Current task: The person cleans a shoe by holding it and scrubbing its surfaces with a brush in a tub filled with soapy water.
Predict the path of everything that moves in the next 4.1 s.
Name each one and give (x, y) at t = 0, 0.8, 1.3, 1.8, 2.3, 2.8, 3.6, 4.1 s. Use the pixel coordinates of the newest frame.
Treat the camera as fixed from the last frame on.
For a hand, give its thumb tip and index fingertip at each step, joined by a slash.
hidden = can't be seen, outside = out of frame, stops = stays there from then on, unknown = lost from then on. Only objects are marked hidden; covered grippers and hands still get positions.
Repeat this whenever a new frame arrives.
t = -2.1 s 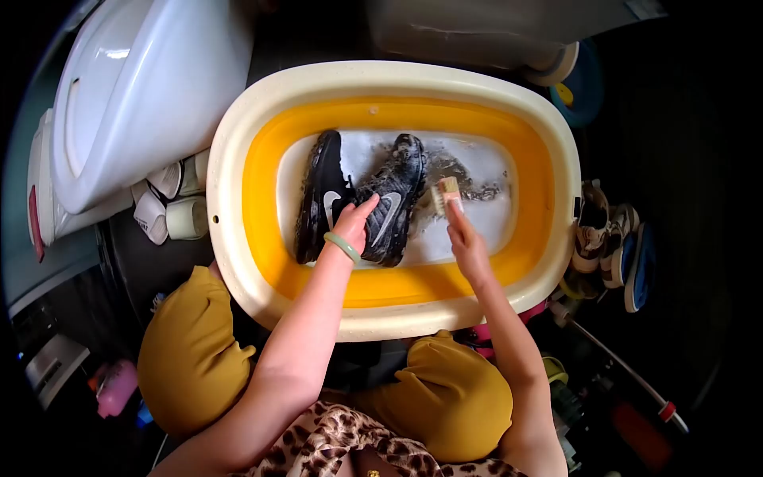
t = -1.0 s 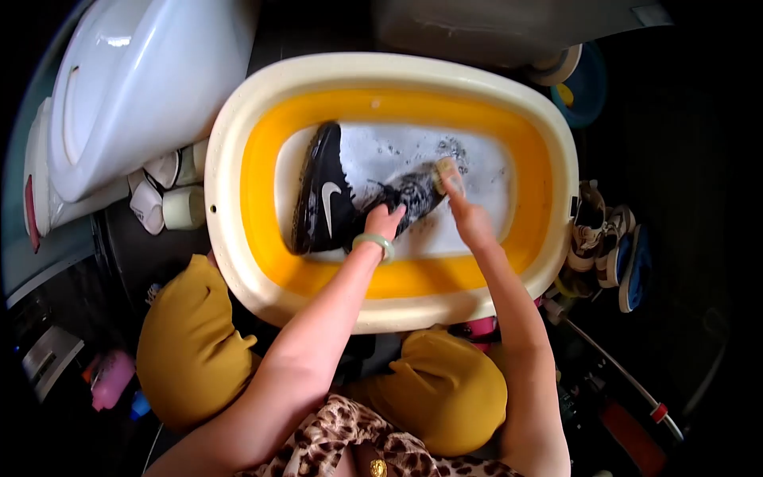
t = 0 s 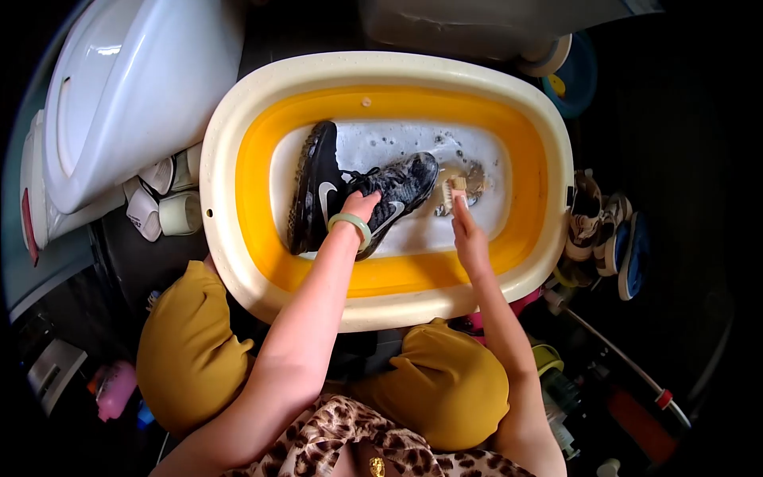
scrub brush: (454, 194) (415, 148) (479, 161) (410, 146) (410, 142) (415, 153) (442, 146) (457, 185)
left hand: (370, 168)/(369, 174) (368, 169)/(364, 172) (361, 167)/(356, 173) (365, 165)/(362, 171) (363, 166)/(359, 172) (370, 172)/(361, 180) (367, 173)/(361, 176) (376, 190)/(373, 184)
right hand: (440, 203)/(447, 180) (414, 157)/(408, 132) (467, 159)/(467, 144) (411, 159)/(405, 138) (407, 155)/(400, 132) (406, 168)/(398, 143) (433, 154)/(428, 132) (442, 189)/(446, 169)

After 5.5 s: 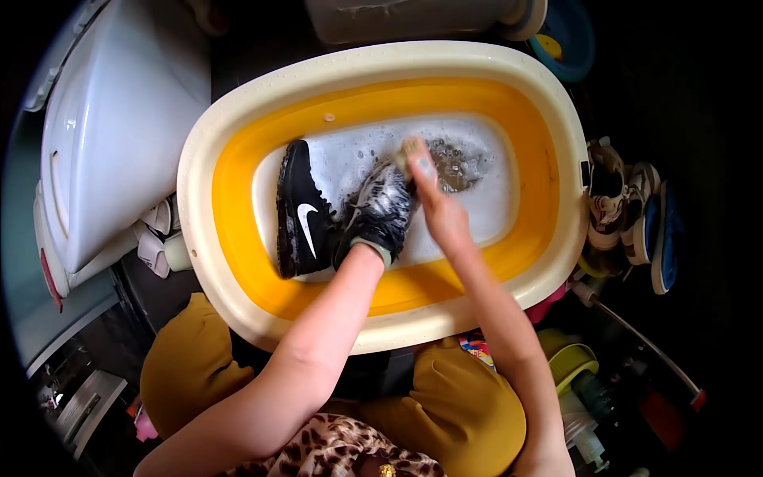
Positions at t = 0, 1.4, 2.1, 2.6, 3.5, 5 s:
black sneaker: (380, 212) (369, 204) (354, 200) (361, 197) (387, 189) hidden
scrub brush: (412, 159) (459, 162) (374, 179) (394, 142) (460, 164) (443, 175)
left hand: (406, 159)/(409, 148) (379, 166)/(390, 143) (356, 148)/(364, 130) (371, 150)/(377, 131) (374, 177)/(372, 156) unknown
right hand: (411, 175)/(405, 149) (438, 174)/(442, 147) (381, 193)/(375, 166) (388, 154)/(380, 131) (432, 195)/(443, 157) (433, 199)/(445, 160)

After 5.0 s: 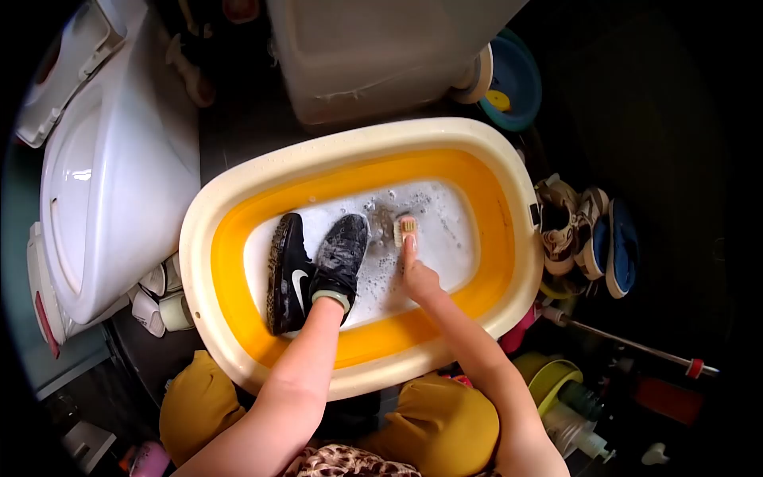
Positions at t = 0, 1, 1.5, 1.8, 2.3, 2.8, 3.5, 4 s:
scrub brush: (407, 233) (420, 222) stops

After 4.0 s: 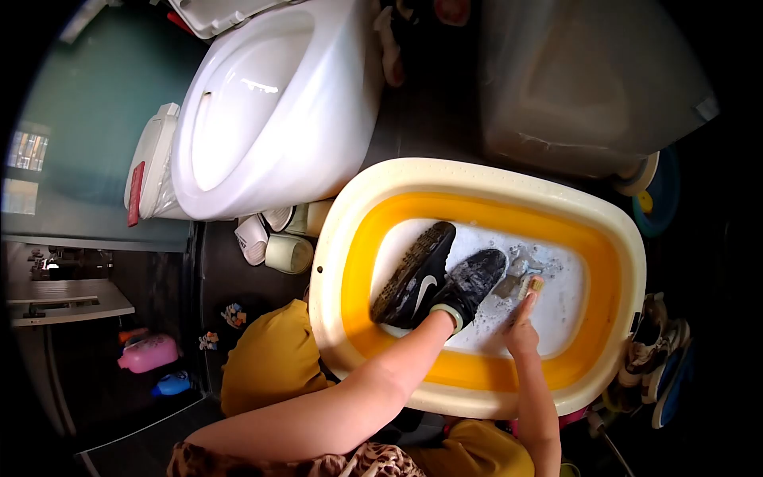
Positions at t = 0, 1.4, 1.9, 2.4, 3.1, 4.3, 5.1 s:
scrub brush: (533, 289) (536, 288) (536, 286) (537, 290) (534, 286) (505, 271) (512, 280)
right hand: (499, 307)/(523, 280) (501, 306)/(526, 278) (502, 308)/(524, 276) (502, 307)/(525, 279) (508, 302)/(530, 276) (504, 281)/(505, 260) (508, 294)/(511, 272)

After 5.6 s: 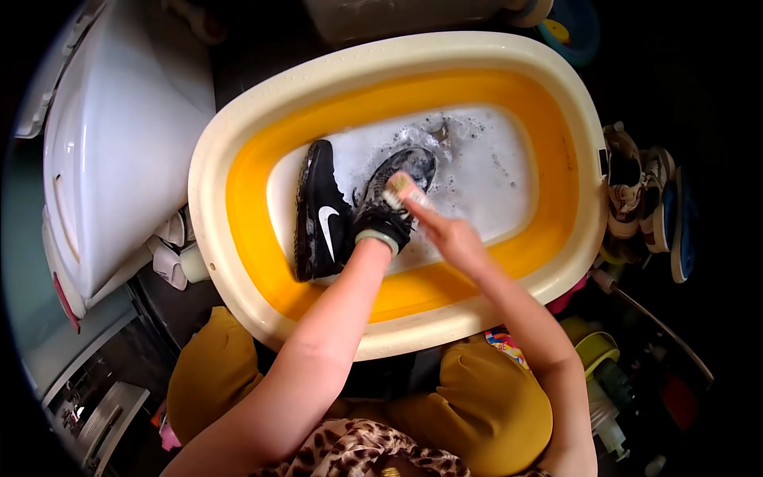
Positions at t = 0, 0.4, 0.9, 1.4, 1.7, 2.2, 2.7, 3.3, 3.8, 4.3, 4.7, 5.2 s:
black sneaker: (389, 203) (390, 203) (411, 193) (412, 193) (413, 192) (414, 195) (412, 195) (410, 197) (390, 203) stops
scrub brush: (402, 191) (408, 187) (429, 174) (433, 176) (433, 174) (433, 177) (431, 176) (428, 179) (455, 170) (401, 187) (418, 194) (409, 164)
left hand: (397, 177)/(392, 166) (398, 175)/(394, 157) (403, 179)/(398, 159) (408, 178)/(403, 160) (411, 182)/(405, 165) (405, 178)/(399, 161) (410, 182)/(404, 166) (407, 182)/(403, 166) (412, 163)/(407, 135) (417, 158)/(411, 140) (404, 168)/(403, 154) (398, 158)/(401, 146)
right hand: (412, 203)/(399, 178) (408, 206)/(400, 178) (421, 201)/(408, 170) (424, 204)/(416, 171) (424, 203)/(415, 167) (416, 198)/(409, 163) (421, 203)/(413, 168) (432, 192)/(424, 165) (452, 187)/(449, 161) (405, 210)/(392, 182) (426, 215)/(408, 189) (418, 178)/(403, 154)

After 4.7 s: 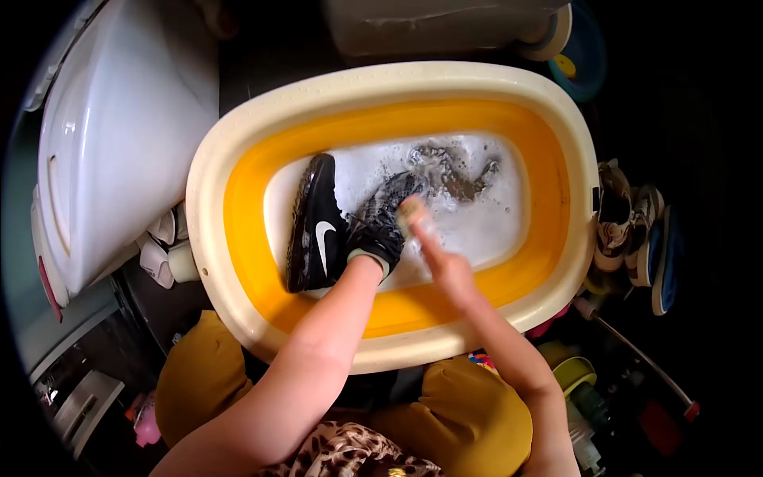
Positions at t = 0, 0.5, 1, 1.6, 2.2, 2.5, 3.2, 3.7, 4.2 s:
scrub brush: (412, 216) (407, 186) (400, 197) (406, 193) (412, 206) (397, 185) (395, 184) (473, 180) (390, 210)
left hand: (399, 187)/(399, 173) (397, 180)/(400, 167) (397, 180)/(397, 163) (400, 194)/(399, 178) (392, 176)/(394, 176) (392, 177)/(392, 171) (391, 179)/(388, 161) (397, 178)/(406, 157) (389, 191)/(384, 177)
right hand: (418, 237)/(403, 211) (414, 200)/(402, 176) (406, 214)/(392, 187) (414, 213)/(398, 186) (414, 232)/(412, 197) (401, 201)/(395, 170) (400, 202)/(387, 175) (453, 196)/(456, 172) (393, 226)/(384, 199)

